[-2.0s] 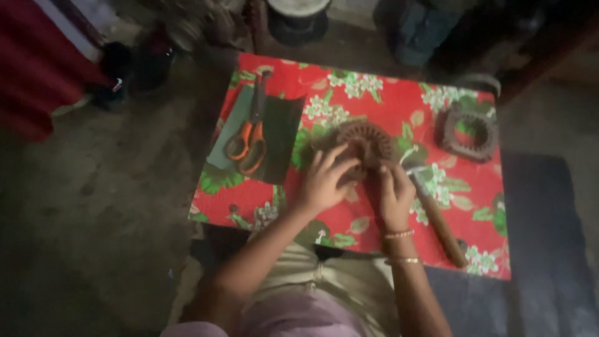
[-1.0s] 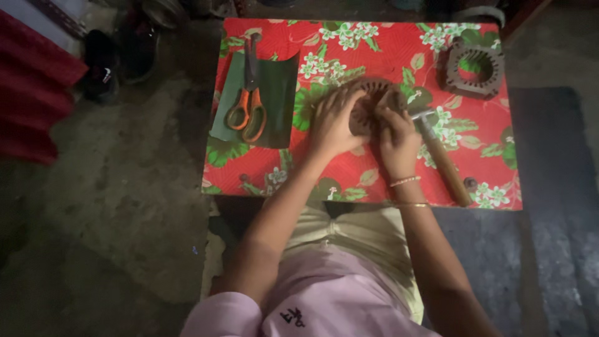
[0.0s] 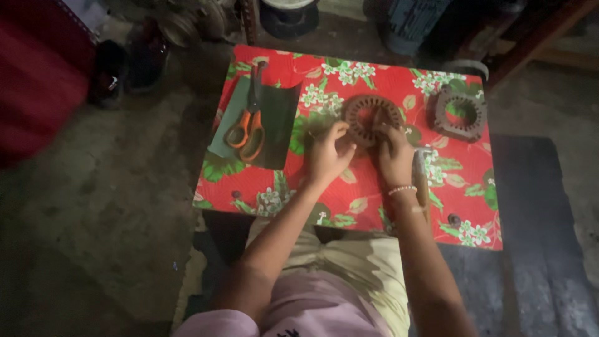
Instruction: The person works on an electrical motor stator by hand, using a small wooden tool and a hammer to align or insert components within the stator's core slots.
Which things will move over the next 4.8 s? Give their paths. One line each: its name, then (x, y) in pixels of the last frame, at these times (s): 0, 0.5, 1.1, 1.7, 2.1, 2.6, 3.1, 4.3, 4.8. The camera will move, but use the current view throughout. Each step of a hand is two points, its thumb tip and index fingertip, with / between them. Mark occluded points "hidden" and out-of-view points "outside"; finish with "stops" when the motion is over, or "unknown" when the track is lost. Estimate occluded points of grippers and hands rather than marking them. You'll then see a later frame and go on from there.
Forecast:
small flat brown tool: (381, 122) (385, 121) (368, 132) (373, 128) (369, 130) (369, 131) (375, 127) (376, 124) (378, 132)
left hand: (354, 145)/(345, 124) (355, 148)/(351, 136) (352, 150)/(349, 125) (353, 152)/(352, 129) (352, 150)/(353, 130) (350, 150)/(351, 135) (359, 150)/(354, 127) (368, 149)/(360, 100) (365, 146)/(359, 100)
right hand: (386, 141)/(380, 127) (387, 142)/(382, 130) (367, 156)/(364, 143) (377, 146)/(373, 134) (373, 151)/(371, 136) (370, 157)/(368, 139) (374, 144)/(376, 130) (376, 139)/(371, 128) (383, 152)/(379, 145)

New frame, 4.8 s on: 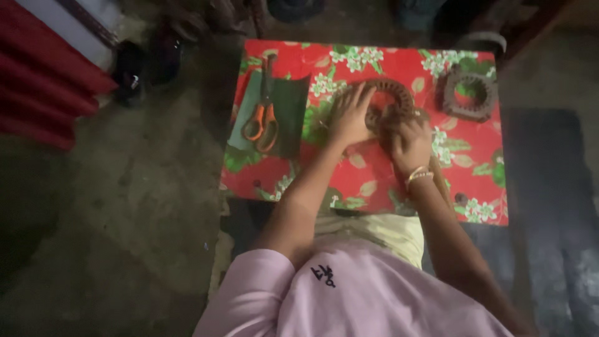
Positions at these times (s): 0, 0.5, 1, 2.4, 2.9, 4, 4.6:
small flat brown tool: (392, 116) (393, 118) (392, 118) (396, 115) (406, 113) (401, 113) (407, 105)
right hand: (397, 136)/(393, 129) (399, 135)/(393, 126) (398, 135)/(392, 127) (398, 134)/(396, 121) (404, 127)/(409, 117) (396, 129)/(399, 117) (400, 123)/(398, 117)

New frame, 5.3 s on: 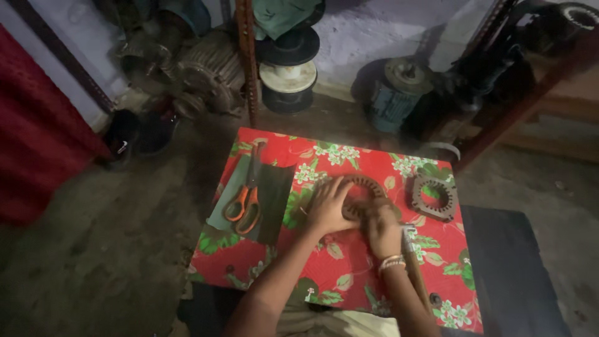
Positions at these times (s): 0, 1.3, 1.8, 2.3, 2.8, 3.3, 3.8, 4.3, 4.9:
right hand: (372, 215)/(371, 210) (368, 231)/(367, 220) (374, 221)/(375, 215) (378, 221)/(384, 219) (375, 222)/(380, 217) (377, 220)/(381, 216) (373, 223)/(373, 218) (368, 229)/(369, 224) (378, 221)/(382, 217)

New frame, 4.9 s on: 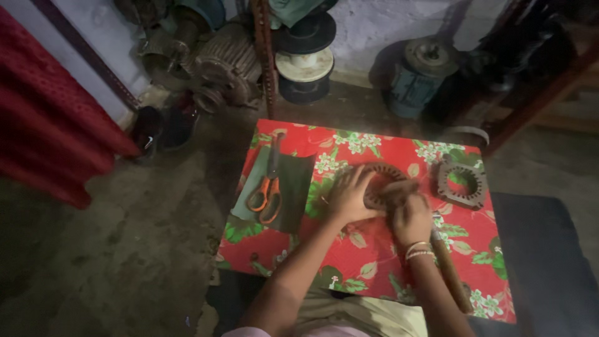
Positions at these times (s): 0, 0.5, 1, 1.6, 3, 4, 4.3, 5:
right hand: (399, 205)/(402, 201) (393, 208)/(396, 204) (386, 210)/(391, 204) (391, 205)/(389, 200) (388, 211)/(394, 201) (385, 210)/(386, 204) stops

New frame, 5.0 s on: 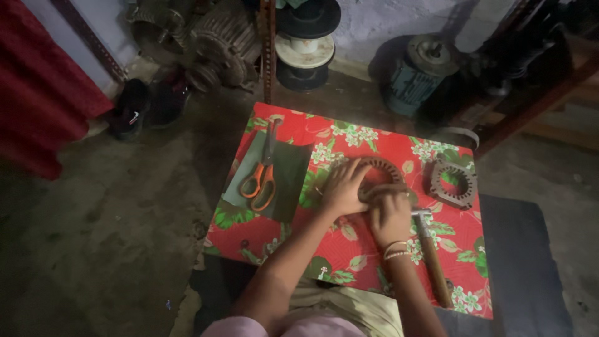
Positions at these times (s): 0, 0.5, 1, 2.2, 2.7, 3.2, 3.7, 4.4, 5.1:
small flat brown tool: (386, 192) (388, 192) (390, 191) (380, 191) (379, 188) (383, 189) (380, 193) (372, 188) (387, 190)
right hand: (375, 207)/(380, 199) (379, 206)/(384, 200) (378, 203)/(382, 198) (372, 210)/(377, 204) (367, 211)/(371, 199) (370, 209)/(381, 195) (374, 203)/(383, 194) (368, 201)/(374, 183) (385, 202)/(387, 193)

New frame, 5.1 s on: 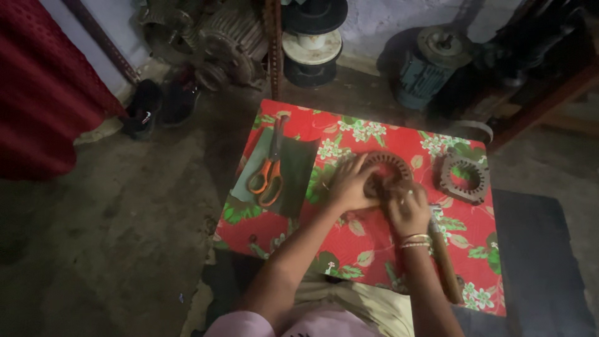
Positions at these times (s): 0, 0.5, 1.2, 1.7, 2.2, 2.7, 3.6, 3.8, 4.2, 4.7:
small flat brown tool: (395, 184) (399, 193) (397, 184) (403, 184) (398, 181) (398, 178) (391, 179) (382, 183) (415, 187) (391, 181)
right hand: (393, 197)/(395, 187) (397, 202)/(404, 193) (391, 197)/(396, 191) (396, 197)/(399, 191) (391, 196)/(394, 191) (392, 197)/(392, 188) (393, 200)/(395, 191) (390, 203)/(392, 192) (417, 200)/(421, 194) (385, 198)/(392, 187)

